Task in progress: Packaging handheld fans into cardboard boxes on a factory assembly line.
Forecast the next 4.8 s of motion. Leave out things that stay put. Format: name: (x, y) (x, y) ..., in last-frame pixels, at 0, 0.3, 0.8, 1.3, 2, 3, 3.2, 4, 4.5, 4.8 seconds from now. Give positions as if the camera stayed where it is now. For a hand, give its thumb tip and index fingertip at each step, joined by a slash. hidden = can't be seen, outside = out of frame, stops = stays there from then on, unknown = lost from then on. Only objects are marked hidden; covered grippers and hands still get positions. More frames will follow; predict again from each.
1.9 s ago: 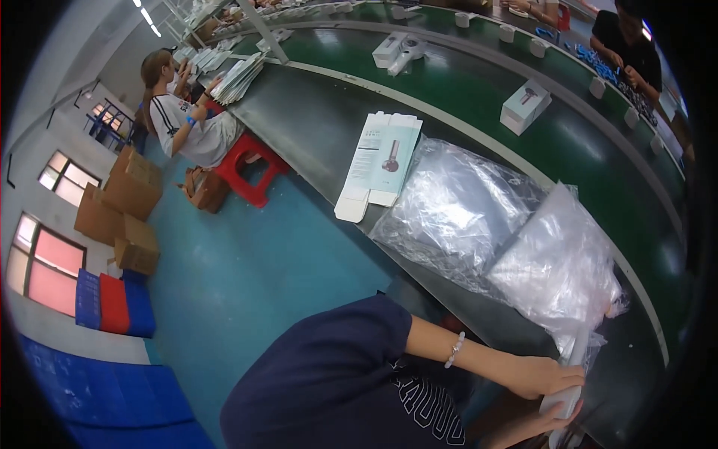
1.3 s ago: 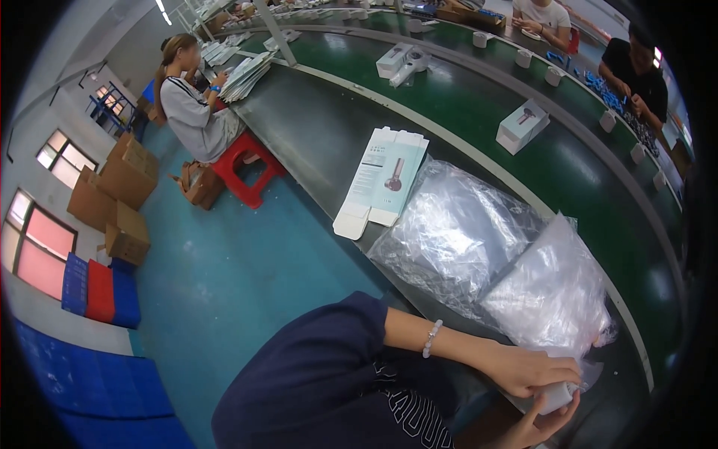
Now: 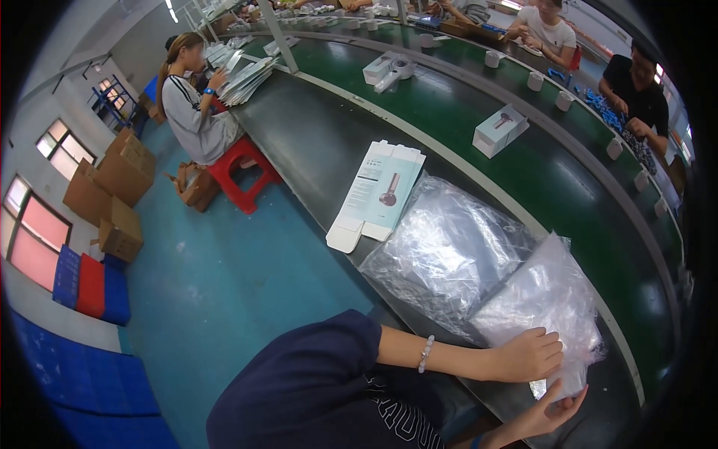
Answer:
white handheld fan: (568, 375) (570, 370) (568, 369) (562, 278) (508, 149) (469, 117) (469, 117) (469, 117) hidden hidden
large clear bag of plastic sleeves: (443, 249) (443, 249) (443, 249) (443, 249) (443, 249) (443, 249) (443, 249) (443, 249) (453, 257) (456, 257)
small clear plastic sleeve: (565, 368) (567, 364) (565, 361) (557, 276) (503, 151) (466, 117) (466, 117) (466, 117) hidden hidden
left hand: (549, 370)/(553, 358) (548, 374)/(550, 365) (563, 374)/(555, 376) (537, 268)/(537, 288) (474, 397)/(487, 389) (483, 379)/(506, 378) (516, 368)/(542, 363) (536, 356)/(550, 337) (530, 303)/(534, 291) (518, 311)/(529, 304)
right hand: (564, 382)/(585, 383) (566, 381)/(586, 380) (565, 375)/(591, 380) (550, 297)/(577, 255) (523, 134)/(544, 133) (580, 377)/(584, 373) (553, 388)/(556, 390) (558, 391)/(565, 397) (567, 320)/(564, 313) (530, 308)/(524, 305)

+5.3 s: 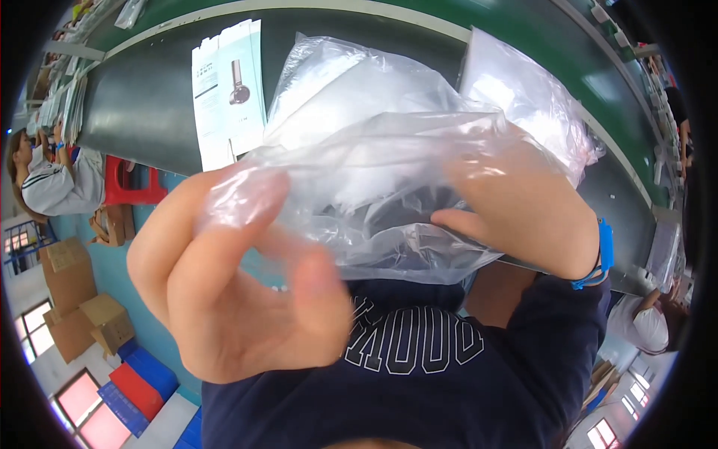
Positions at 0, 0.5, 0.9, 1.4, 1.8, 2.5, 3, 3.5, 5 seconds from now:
large clear bag of plastic sleeves: (365, 157) (386, 169) (399, 173) (389, 176) (393, 175) (404, 166) (398, 133) (410, 141) (395, 98)
left hand: (266, 237)/(249, 163) (514, 287)/(541, 265) (344, 265)/(330, 279) (387, 258)/(392, 242) (393, 251)/(400, 245) (405, 266)/(400, 238) (343, 177)/(371, 186) (329, 171)/(353, 176) (408, 25)/(410, 25)
right hand: (455, 204)/(441, 161) (344, 140)/(321, 108) (374, 156)/(350, 129) (359, 140)/(344, 131) (333, 114)/(314, 109) (343, 155)/(344, 140) (373, 67)/(352, 38) (453, 164)/(413, 134) (491, 171)/(485, 167)

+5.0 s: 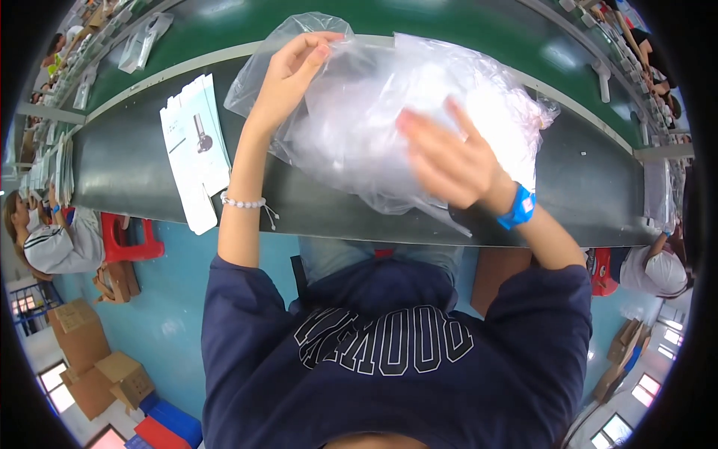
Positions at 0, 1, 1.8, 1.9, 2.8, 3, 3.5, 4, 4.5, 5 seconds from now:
large clear bag of plastic sleeves: (342, 118) (351, 122) (354, 107) (353, 107) (343, 105) (343, 102) (336, 101) stops
left hand: (328, 52)/(332, 51) (298, 123)/(358, 69) (303, 108)/(339, 64) (301, 106)/(333, 63) (292, 100)/(326, 48) (293, 101)/(326, 51) (292, 105)/(325, 56) unknown
right hand: (421, 154)/(410, 151) (420, 190)/(399, 168) (354, 108)/(377, 85) (355, 108)/(373, 79) (363, 126)/(371, 114) (362, 124)/(368, 111) (373, 143)/(364, 124) (366, 148)/(347, 131) (358, 119)/(374, 86) (356, 154)/(350, 140)

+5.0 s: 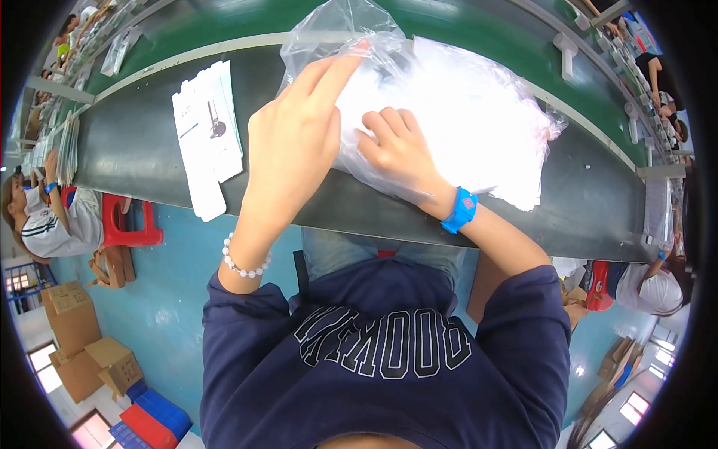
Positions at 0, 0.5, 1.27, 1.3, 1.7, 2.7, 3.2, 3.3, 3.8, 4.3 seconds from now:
white handheld fan: (567, 56) (567, 56) (567, 56) (567, 56) (567, 56) (567, 56) (567, 56) (567, 56) (567, 56) (494, 23)
large clear bag of plastic sleeves: (357, 95) (357, 95) (355, 100) (357, 102) (368, 104) (359, 95) (362, 98) (363, 97) (360, 98) (355, 95)
left hand: (319, 107)/(358, 55) (315, 105)/(351, 61) (328, 106)/(365, 71) (326, 104)/(362, 67) (342, 102)/(381, 66) (338, 119)/(384, 99) (312, 116)/(342, 85) (320, 113)/(348, 87) (357, 191)/(378, 173) (372, 178)/(377, 165)
right hand: (370, 151)/(365, 137) (366, 146)/(369, 129) (375, 115)/(366, 89) (375, 117)/(368, 89) (370, 120)/(366, 104) (349, 42)/(360, 25) (361, 86)/(352, 64) (384, 121)/(363, 107) (493, 154)/(456, 151) (479, 4)/(488, 7)

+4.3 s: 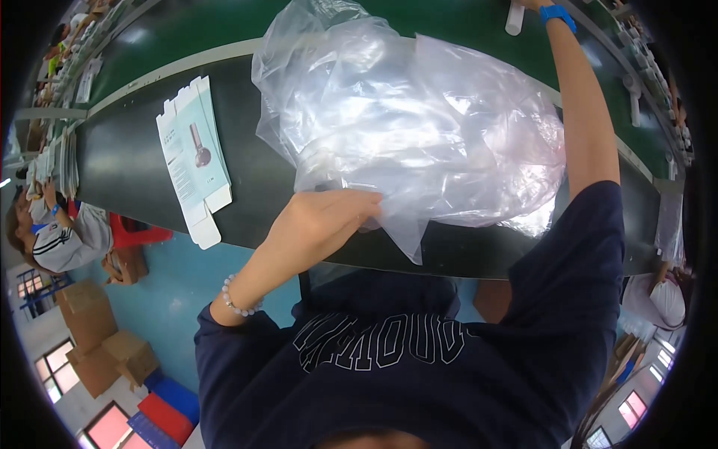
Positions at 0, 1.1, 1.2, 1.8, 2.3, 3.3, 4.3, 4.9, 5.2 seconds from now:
white handheld fan: (517, 13) (531, 70) (572, 89) (463, 295) (482, 282) (473, 256) (509, 32) outside outside
white handheld fan: (634, 101) (634, 101) (634, 101) (634, 101) (634, 101) (634, 101) (634, 101) (634, 101) (581, 30)
small clear plastic sleeve: hidden hidden hidden (362, 195) (437, 225) (466, 229) (495, 30) outside outside
left hand: (367, 217)/(372, 204) (359, 200)/(358, 195) (351, 204)/(358, 199) (379, 204)/(391, 194) (435, 262)/(477, 244) (464, 306)/(508, 304) (372, 262)/(402, 251) (363, 239)/(378, 228) (362, 228)/(365, 217)
right hand: outside (518, 76)/(536, 51) (549, 85)/(579, 72) (484, 314)/(494, 242) (496, 267)/(497, 209) (467, 264)/(516, 203) outside outside (570, 36)/(574, 22)

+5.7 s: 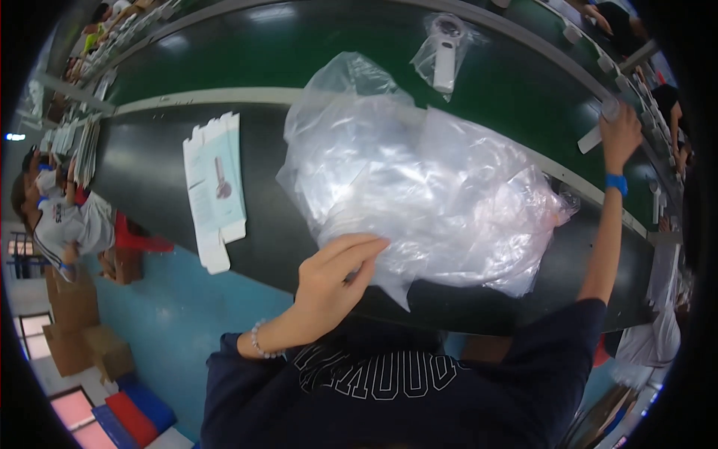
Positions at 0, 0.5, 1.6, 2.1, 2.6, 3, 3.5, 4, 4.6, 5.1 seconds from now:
white handheld fan: (600, 126) (605, 197) (431, 402) (421, 412) (503, 292) (512, 83) (477, 59) stops
small clear plastic sleeve: hidden hidden (371, 407) (372, 433) (363, 391) (508, 90) (469, 64) stops
mint and white cardboard fan box: (214, 189) (214, 189) (214, 189) (214, 189) (214, 189) (225, 182) (203, 166) (512, 168) (581, 118) (583, 154)
left hand: (375, 259)/(385, 243) (388, 275)/(401, 246) (457, 359)/(507, 320) (483, 345)/(533, 309) (332, 247)/(341, 225) (257, 175)/(195, 159) (246, 170)/(169, 140) (481, 191)/(529, 147) (565, 210)/(521, 43) (542, 219)/(496, 49)
right hand: (606, 115)/(619, 101) (614, 199)/(635, 175) (502, 345)/(531, 286) (501, 315)/(551, 269) (608, 191)/(616, 158) (527, 55)/(523, 58) (553, 64)/(556, 63) (531, 227)/(586, 124) (616, 180)/(591, 121) (626, 163)/(584, 84)

